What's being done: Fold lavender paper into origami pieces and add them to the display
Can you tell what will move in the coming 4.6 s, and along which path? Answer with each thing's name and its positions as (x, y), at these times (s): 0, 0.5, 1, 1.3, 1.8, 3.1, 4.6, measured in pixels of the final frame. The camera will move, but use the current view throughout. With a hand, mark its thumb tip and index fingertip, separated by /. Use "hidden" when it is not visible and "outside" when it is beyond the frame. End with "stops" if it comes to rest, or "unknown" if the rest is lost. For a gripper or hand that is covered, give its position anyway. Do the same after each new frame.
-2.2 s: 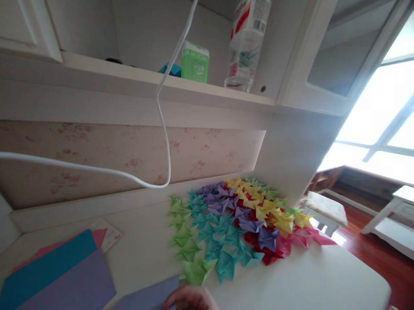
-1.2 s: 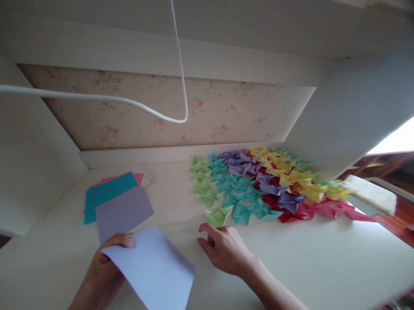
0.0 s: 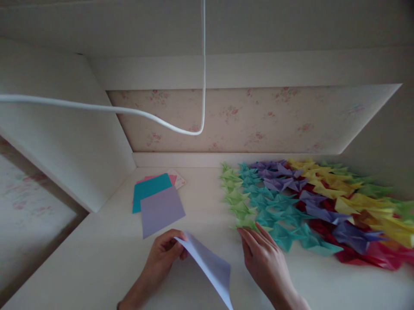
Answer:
lavender paper sheet: (208, 265) (217, 267) (219, 267) (211, 257) (215, 244) (215, 244) (224, 271)
left hand: (183, 243)/(186, 241) (193, 250)/(195, 250) (195, 252)/(197, 251) (186, 238)/(188, 238) (185, 236)/(187, 227) (200, 262)/(200, 258) (217, 255)/(222, 239)
right hand: (247, 237)/(237, 231) (243, 232)/(237, 227) (247, 233)/(235, 226) (245, 234)/(241, 226) (225, 272)/(222, 229) (233, 269)/(231, 260) (235, 244)/(239, 237)

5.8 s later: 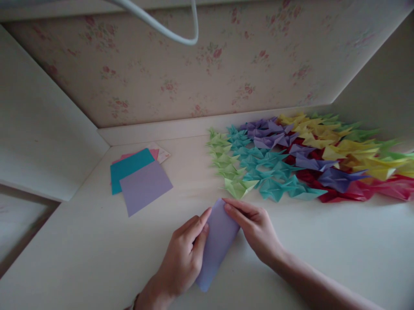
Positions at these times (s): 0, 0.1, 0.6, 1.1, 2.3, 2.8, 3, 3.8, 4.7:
lavender paper sheet: (217, 241) (218, 241) (212, 237) (212, 236) (217, 230) (214, 225) (212, 224) (204, 212) (220, 191)
left hand: (208, 226)/(216, 208) (209, 227)/(217, 209) (202, 222)/(207, 206) (201, 220)/(206, 204) (201, 223)/(207, 206) (197, 221)/(201, 204) (196, 219)/(198, 203) (191, 211)/(191, 196) (206, 220)/(199, 202)
right hand: (224, 206)/(219, 202) (225, 205)/(219, 201) (225, 204)/(220, 205) (228, 200)/(221, 213) (234, 201)/(227, 218) (220, 212)/(218, 235) (217, 216)/(214, 238) (206, 229)/(213, 247) (210, 227)/(213, 241)

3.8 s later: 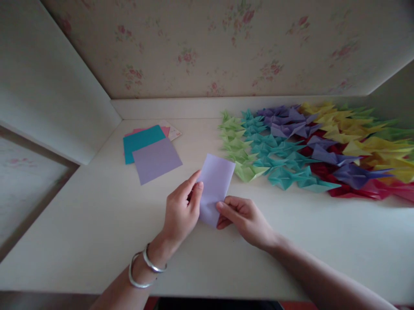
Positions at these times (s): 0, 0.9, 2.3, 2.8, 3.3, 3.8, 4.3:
lavender paper sheet: (214, 188) (232, 170) (239, 208) (230, 212) (226, 210) (227, 192) (227, 186)
left hand: (201, 185)/(202, 172) (216, 194)/(209, 179) (201, 202)/(203, 211) (200, 186)/(200, 191) (212, 208)/(222, 196) (220, 209)/(224, 216) (220, 201)/(223, 204)
right hand: (216, 202)/(220, 218) (219, 201)/(219, 214) (266, 166)/(255, 174) (236, 193)/(228, 179) (240, 202)/(232, 193) (235, 199)/(232, 211) (237, 192)/(235, 203)

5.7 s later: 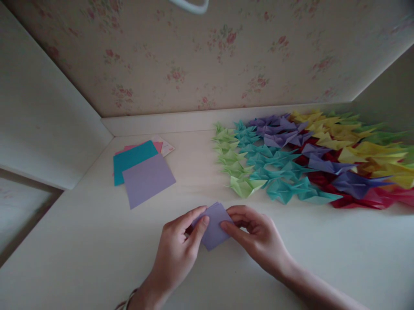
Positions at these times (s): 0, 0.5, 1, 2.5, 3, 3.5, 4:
lavender paper sheet: (214, 226) (226, 231) (223, 229) (218, 221) stops
left hand: (208, 220)/(208, 211) (217, 230)/(220, 209) (211, 225)/(216, 209) (204, 219)/(208, 203) stops
right hand: (223, 223)/(223, 218) (228, 212)/(224, 214) (227, 211)/(224, 208) (232, 205)/(225, 224) (228, 210)/(226, 231) (222, 216)/(223, 241) (216, 235)/(216, 251)

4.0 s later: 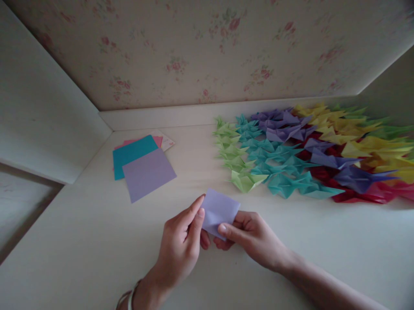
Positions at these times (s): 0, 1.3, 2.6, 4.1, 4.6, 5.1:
lavender paper sheet: (219, 214) (219, 216) (216, 213) (211, 208) (209, 205) (208, 200)
left hand: (204, 213)/(208, 196) (219, 222)/(218, 214) (219, 220)/(216, 215) (222, 224)/(221, 234) (207, 206)/(206, 224) (204, 203)/(204, 217)
right hand: (217, 228)/(217, 243) (234, 197)/(232, 217) (226, 202)/(228, 222) (220, 226)/(216, 231) (231, 229)/(225, 220) (226, 229)/(221, 226)

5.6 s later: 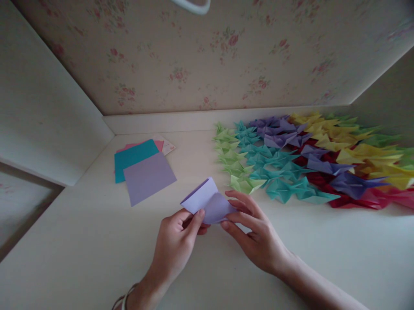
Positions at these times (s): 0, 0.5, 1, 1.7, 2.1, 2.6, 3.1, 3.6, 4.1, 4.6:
lavender paper sheet: (208, 203) (210, 198) (206, 197) (206, 203) (207, 204) (208, 205) (207, 205) (207, 208) (208, 209) (199, 201)
left hand: (206, 211)/(207, 222) (203, 212)/(203, 214) (206, 213)/(206, 208) (206, 208)/(186, 186) (211, 215)/(211, 220) (211, 216)/(209, 223) (213, 216)/(213, 226) (214, 219)/(216, 233) (211, 216)/(212, 229) (204, 209)/(203, 221)
right hand: (226, 223)/(223, 227) (226, 213)/(224, 223) (223, 218)/(222, 228) (226, 215)/(226, 227) (230, 210)/(228, 223) (229, 212)/(231, 225) (229, 212)/(233, 213) (223, 218)/(227, 208) (218, 225)/(220, 210) (222, 230)/(219, 210)

